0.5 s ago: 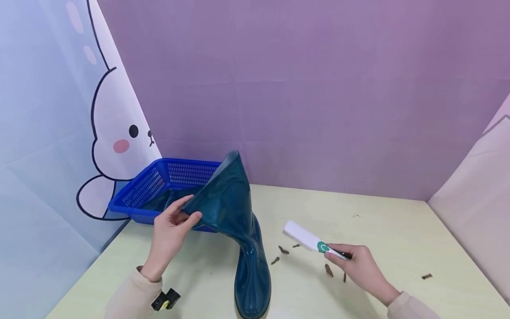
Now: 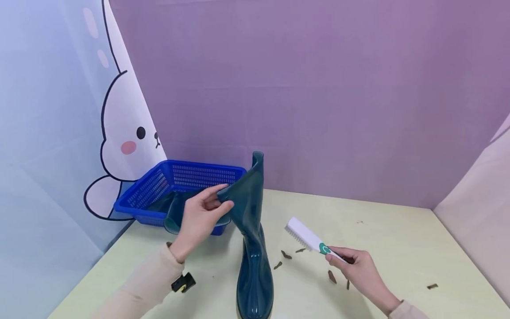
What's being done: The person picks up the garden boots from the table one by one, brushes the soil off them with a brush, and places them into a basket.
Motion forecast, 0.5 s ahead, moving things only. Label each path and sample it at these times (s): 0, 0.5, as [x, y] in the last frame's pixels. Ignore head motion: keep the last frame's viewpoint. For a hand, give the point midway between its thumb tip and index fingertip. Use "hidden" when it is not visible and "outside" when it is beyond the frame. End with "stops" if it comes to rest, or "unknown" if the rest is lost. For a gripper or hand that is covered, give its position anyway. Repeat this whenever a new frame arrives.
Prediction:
white brush with green-accented handle: [316, 243] [326, 242]
left hand: [229, 195] [260, 171]
right hand: [325, 254] [335, 253]

